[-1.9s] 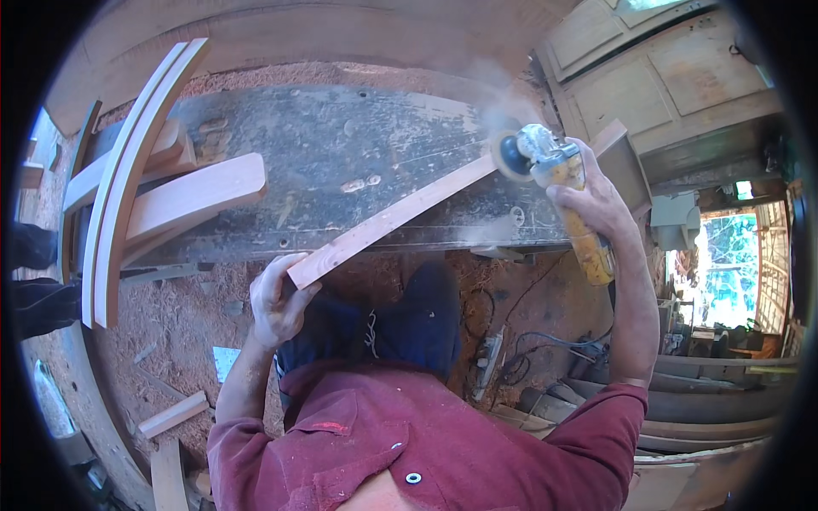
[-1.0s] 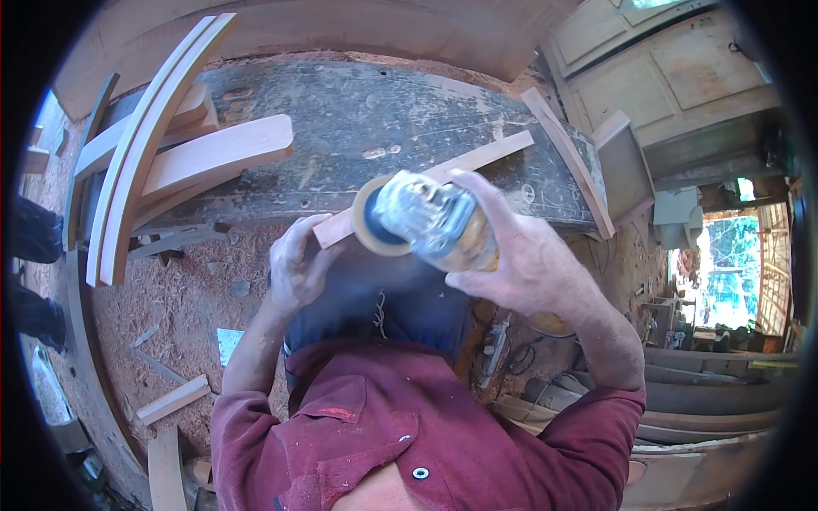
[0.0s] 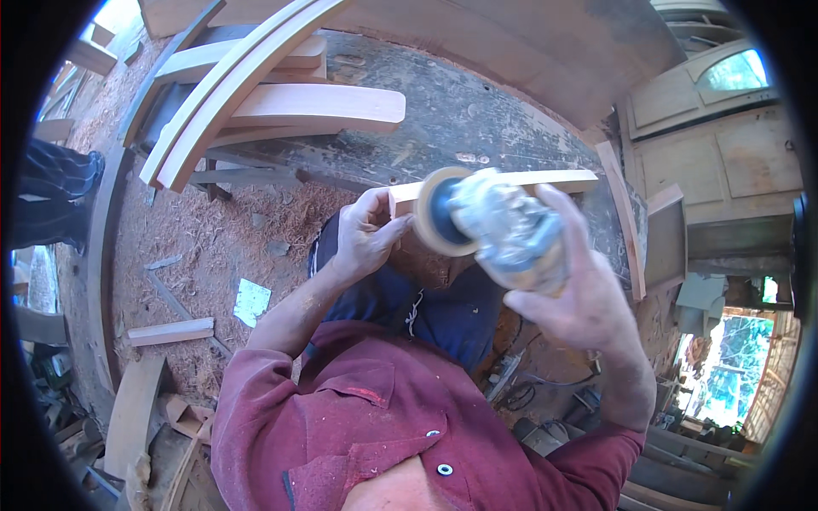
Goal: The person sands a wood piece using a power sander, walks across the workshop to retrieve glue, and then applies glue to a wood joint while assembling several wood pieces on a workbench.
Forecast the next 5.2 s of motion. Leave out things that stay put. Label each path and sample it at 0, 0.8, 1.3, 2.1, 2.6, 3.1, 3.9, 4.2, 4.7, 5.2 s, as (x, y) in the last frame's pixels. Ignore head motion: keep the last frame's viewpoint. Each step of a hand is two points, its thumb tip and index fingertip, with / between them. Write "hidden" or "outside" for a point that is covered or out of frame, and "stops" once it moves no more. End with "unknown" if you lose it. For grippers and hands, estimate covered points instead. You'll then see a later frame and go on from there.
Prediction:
yellow angle grinder sander: (521, 249) (615, 239) (623, 245) (585, 253) (647, 241) (576, 258) (566, 254) (613, 255) (641, 264) (490, 270)
curved wood slat with dark knots: (496, 184) (481, 191) (480, 204) (492, 210) (500, 206) (480, 215) (483, 221) (491, 215) (504, 212) (509, 206)
left hand: (411, 217)/(405, 197) (399, 219)/(398, 199) (401, 231)/(398, 198) (403, 239)/(414, 210) (388, 234)/(408, 212) (424, 244)/(414, 200) (418, 248)/(420, 211) (414, 248)/(413, 210) (419, 242)/(414, 208) (419, 237)/(417, 205)
right hand: (524, 297)/(553, 189) (611, 243)/(635, 194) (624, 253)/(640, 199) (577, 277)/(600, 199) (642, 238)/(657, 207) (574, 288)/(603, 205) (555, 282)/(585, 205) (609, 262)/(635, 213) (641, 262)/(666, 229) (490, 322)/(511, 227)

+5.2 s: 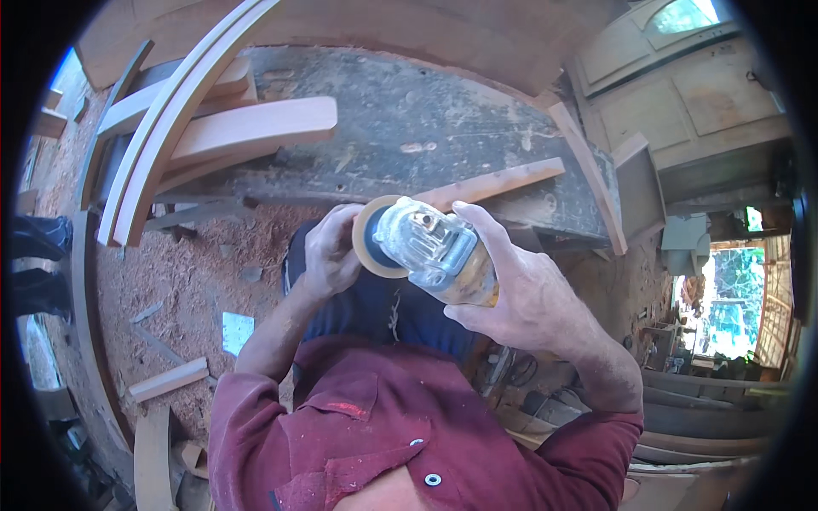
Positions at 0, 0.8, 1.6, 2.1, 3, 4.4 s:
yellow angle grinder sander: (454, 262) (602, 213) (528, 215) (614, 202) (449, 236) (452, 248)
curved wood slat with dark knots: (467, 190) (458, 191) (433, 196) (457, 182) (483, 172) (459, 177)
left hand: (380, 240)/(371, 208) (366, 248)/(358, 214) (363, 244)/(355, 209) (371, 251)/(357, 209) (365, 226)/(358, 199) (369, 231)/(359, 203)
right hand: (464, 315)/(467, 214) (596, 213)/(615, 169) (523, 257)/(539, 173) (611, 200)/(629, 172) (460, 281)/(458, 171) (465, 303)/(461, 189)

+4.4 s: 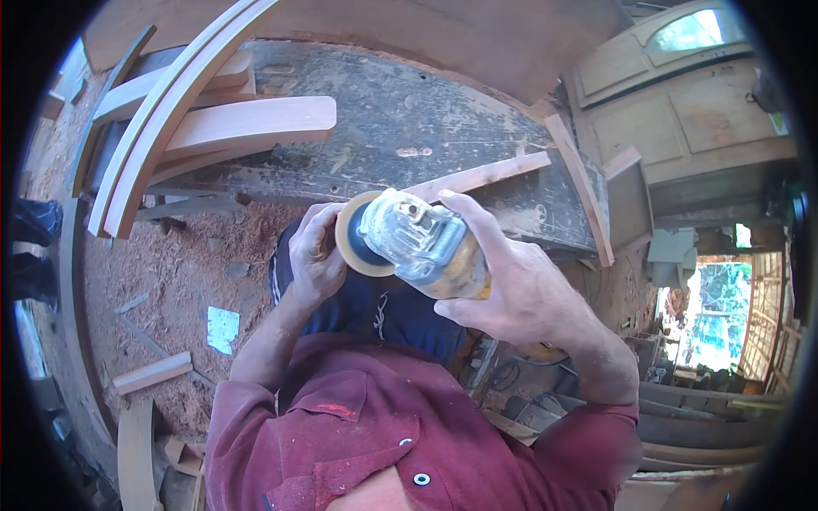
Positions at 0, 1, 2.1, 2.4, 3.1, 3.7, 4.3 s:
yellow angle grinder sander: (445, 255) (567, 214) (608, 193) (615, 204) (479, 228) (516, 219) (603, 185)
curved wood slat with dark knots: (454, 184) (443, 197) (441, 196) (440, 182) (380, 222) (421, 204) (432, 196)
left hand: (361, 233)/(353, 204) (363, 236)/(355, 207) (350, 239)/(348, 212) (347, 233)/(332, 191) (361, 237)/(350, 205) (346, 237)/(352, 209) (337, 246)/(333, 215)
right hand: (455, 309)/(457, 197) (568, 230)/(580, 159) (601, 185)/(609, 157) (611, 201)/(624, 166) (485, 273)/(483, 151) (518, 252)/(526, 161) (597, 179)/(609, 147)

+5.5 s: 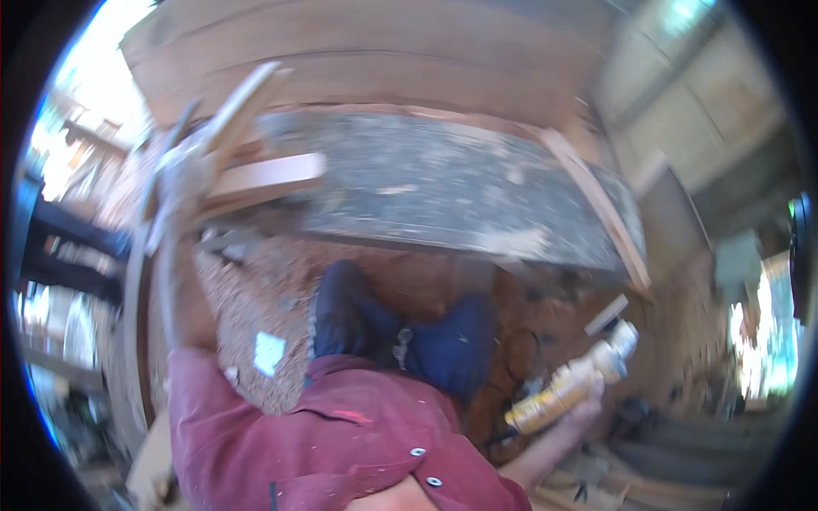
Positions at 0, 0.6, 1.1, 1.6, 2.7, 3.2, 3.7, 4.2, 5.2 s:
yellow angle grinder sander: (573, 381) (569, 410) (574, 380) (573, 294) (577, 261) (651, 261) (429, 294) (581, 267) (438, 294)
curved wood slat with dark knots: (227, 128) (194, 161) stops
curved wood slat with streaked grain: (599, 204) (594, 217) (515, 213) (453, 248) (462, 247) (474, 242) (464, 236) (458, 249) (459, 231)
left hand: (208, 150)/(208, 132) (548, 175)/(563, 167) (426, 232)/(423, 209) (397, 274)/(380, 250) (396, 285)/(388, 254) (399, 282)/(389, 251) (403, 277)/(394, 247) (392, 286)/(385, 255) (401, 271)/(385, 246)
right hand: (603, 380)/(590, 362) (596, 417)/(585, 397) (607, 383)/(586, 359) (572, 308)/(603, 255) (568, 273)/(591, 206) (643, 249)/(665, 218) (436, 342)/(447, 241) (571, 283)/(595, 216) (444, 346)/(455, 231)

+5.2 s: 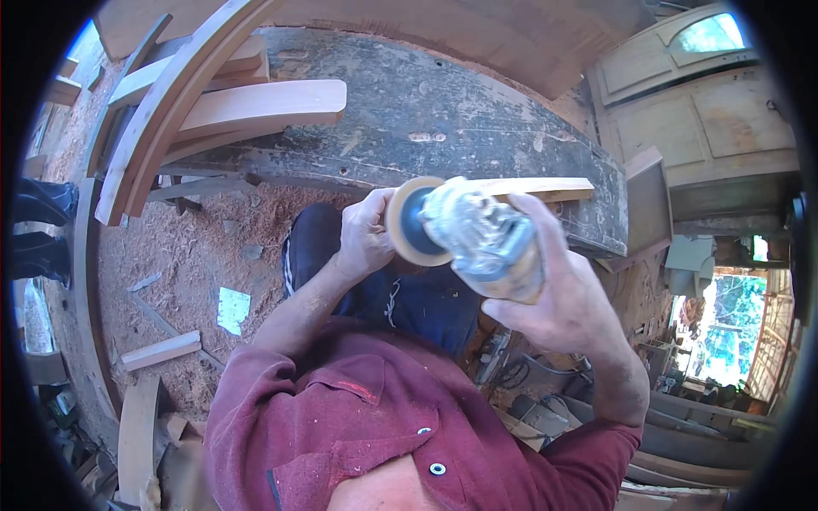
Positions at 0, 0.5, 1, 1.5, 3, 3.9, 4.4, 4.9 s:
yellow angle grinder sander: (498, 255) (550, 237) (623, 230) (633, 241) (550, 245) (644, 235) (510, 244) (608, 233)
curved wood slat with streaked grain: (498, 188) (465, 196) (484, 190) (490, 200) (466, 203) (518, 196) (522, 190) (503, 195)
left hand: (423, 220)/(407, 192) (413, 222)/(404, 198) (392, 225)/(389, 204) (390, 221)/(390, 187) (433, 220)/(434, 191) (434, 222)/(432, 194) (432, 217)/(437, 191) (425, 226)/(430, 196)
right hand: (499, 308)/(523, 193) (544, 270)/(574, 189) (622, 229)/(639, 194) (631, 246)/(658, 210) (545, 274)/(572, 192) (641, 230)/(660, 203) (515, 292)/(535, 196) (601, 245)/(619, 194)

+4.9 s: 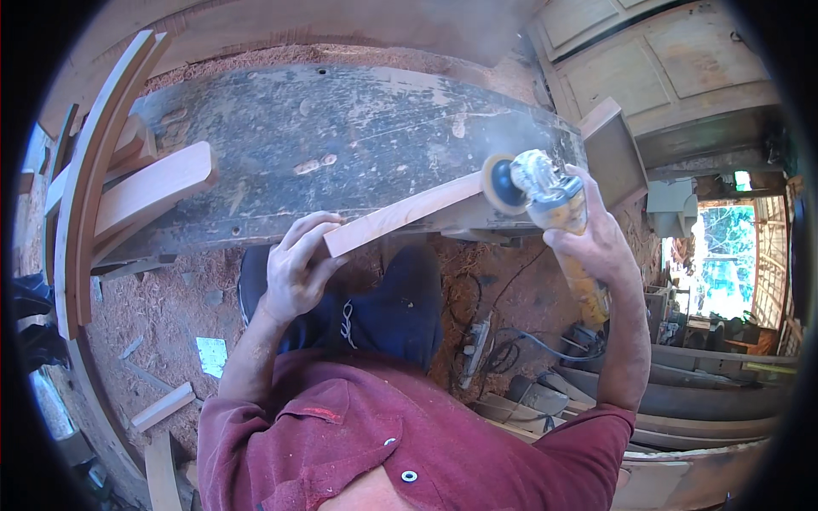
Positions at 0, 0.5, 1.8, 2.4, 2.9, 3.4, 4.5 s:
yellow angle grinder sander: (562, 220) (594, 210) (595, 233) (449, 263) (578, 205) (533, 258) (592, 198)
curved wood slat with streaked grain: (424, 203) (435, 200) (423, 200) (438, 187) (416, 189) (413, 211) (423, 203)
left hand: (345, 256)/(339, 225) (349, 254)/(341, 221) (329, 244)/(323, 220) (335, 242)/(331, 224) (318, 247)/(318, 226) (327, 260)/(322, 231) (318, 272)/(322, 239)
right hand: (555, 236)/(571, 169) (593, 214)/(616, 167) (592, 241)/(626, 191) (454, 317)/(470, 201) (572, 210)/(594, 161) (530, 294)/(562, 194) (588, 197)/(600, 151)

